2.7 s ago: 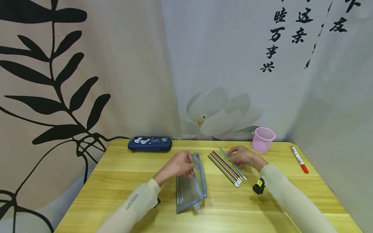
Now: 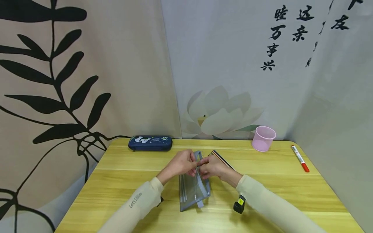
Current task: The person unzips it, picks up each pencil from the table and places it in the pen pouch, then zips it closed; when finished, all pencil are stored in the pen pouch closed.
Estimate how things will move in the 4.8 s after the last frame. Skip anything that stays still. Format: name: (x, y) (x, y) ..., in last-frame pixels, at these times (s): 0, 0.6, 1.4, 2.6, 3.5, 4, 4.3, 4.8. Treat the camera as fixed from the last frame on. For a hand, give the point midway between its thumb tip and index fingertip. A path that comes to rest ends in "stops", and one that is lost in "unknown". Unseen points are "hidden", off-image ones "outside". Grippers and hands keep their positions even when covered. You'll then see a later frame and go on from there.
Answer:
dark blue pencil: (228, 164) (228, 164) (228, 164) (231, 164) (232, 164) (219, 166) (212, 173) (206, 174)
right hand: (195, 169) (206, 160) (223, 156) (224, 160) (225, 161) (211, 161) (205, 166) (200, 167)

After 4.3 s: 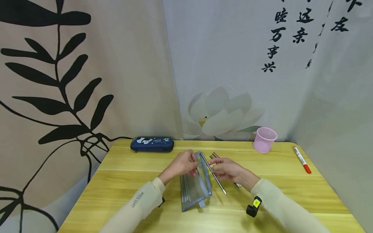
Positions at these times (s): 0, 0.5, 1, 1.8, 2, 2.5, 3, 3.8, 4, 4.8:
dark blue pencil: (213, 173) (208, 175) (203, 176) hidden hidden hidden hidden hidden hidden hidden
right hand: (207, 167) (201, 167) (198, 168) (202, 166) (207, 165) (226, 159) (228, 160) (228, 164) stops

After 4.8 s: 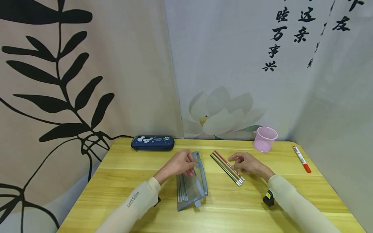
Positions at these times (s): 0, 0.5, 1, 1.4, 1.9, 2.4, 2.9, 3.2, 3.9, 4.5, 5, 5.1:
red pencil: (230, 165) (233, 166) (233, 165) (234, 165) (235, 165) (226, 165) (211, 172) (206, 172) (202, 176) hidden hidden hidden
right hand: (227, 164) (229, 165) (230, 166) (229, 165) (230, 165) (222, 164) (207, 173) (201, 172) (196, 173) (197, 171) (210, 162) (215, 159)

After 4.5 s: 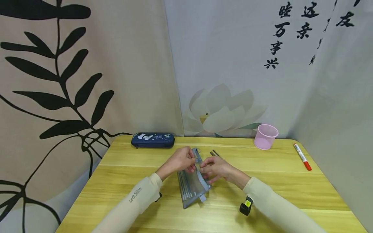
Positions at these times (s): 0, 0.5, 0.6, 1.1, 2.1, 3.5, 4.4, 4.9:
yellow pencil: (228, 164) (228, 164) (228, 164) (228, 164) (228, 164) (234, 165) (224, 162) (211, 170)
right hand: (198, 168) (210, 160) (215, 157) (223, 156) (224, 161) (225, 162) (217, 157) (205, 163)

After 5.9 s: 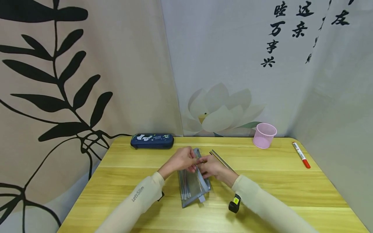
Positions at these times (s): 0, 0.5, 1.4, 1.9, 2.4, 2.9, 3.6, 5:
right hand: (193, 165) (194, 164) (219, 153) (222, 160) (221, 160) (221, 161) (223, 162) (217, 158)

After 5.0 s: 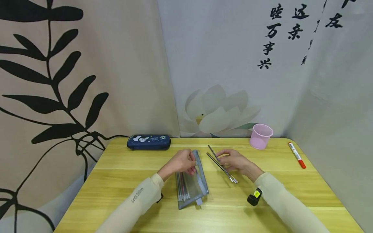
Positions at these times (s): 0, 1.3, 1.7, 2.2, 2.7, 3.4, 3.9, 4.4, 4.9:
black pencil: (220, 163) (201, 177) hidden hidden hidden hidden hidden hidden hidden
right hand: (214, 159) (193, 168) (194, 168) (207, 159) (216, 159) (219, 164) stops

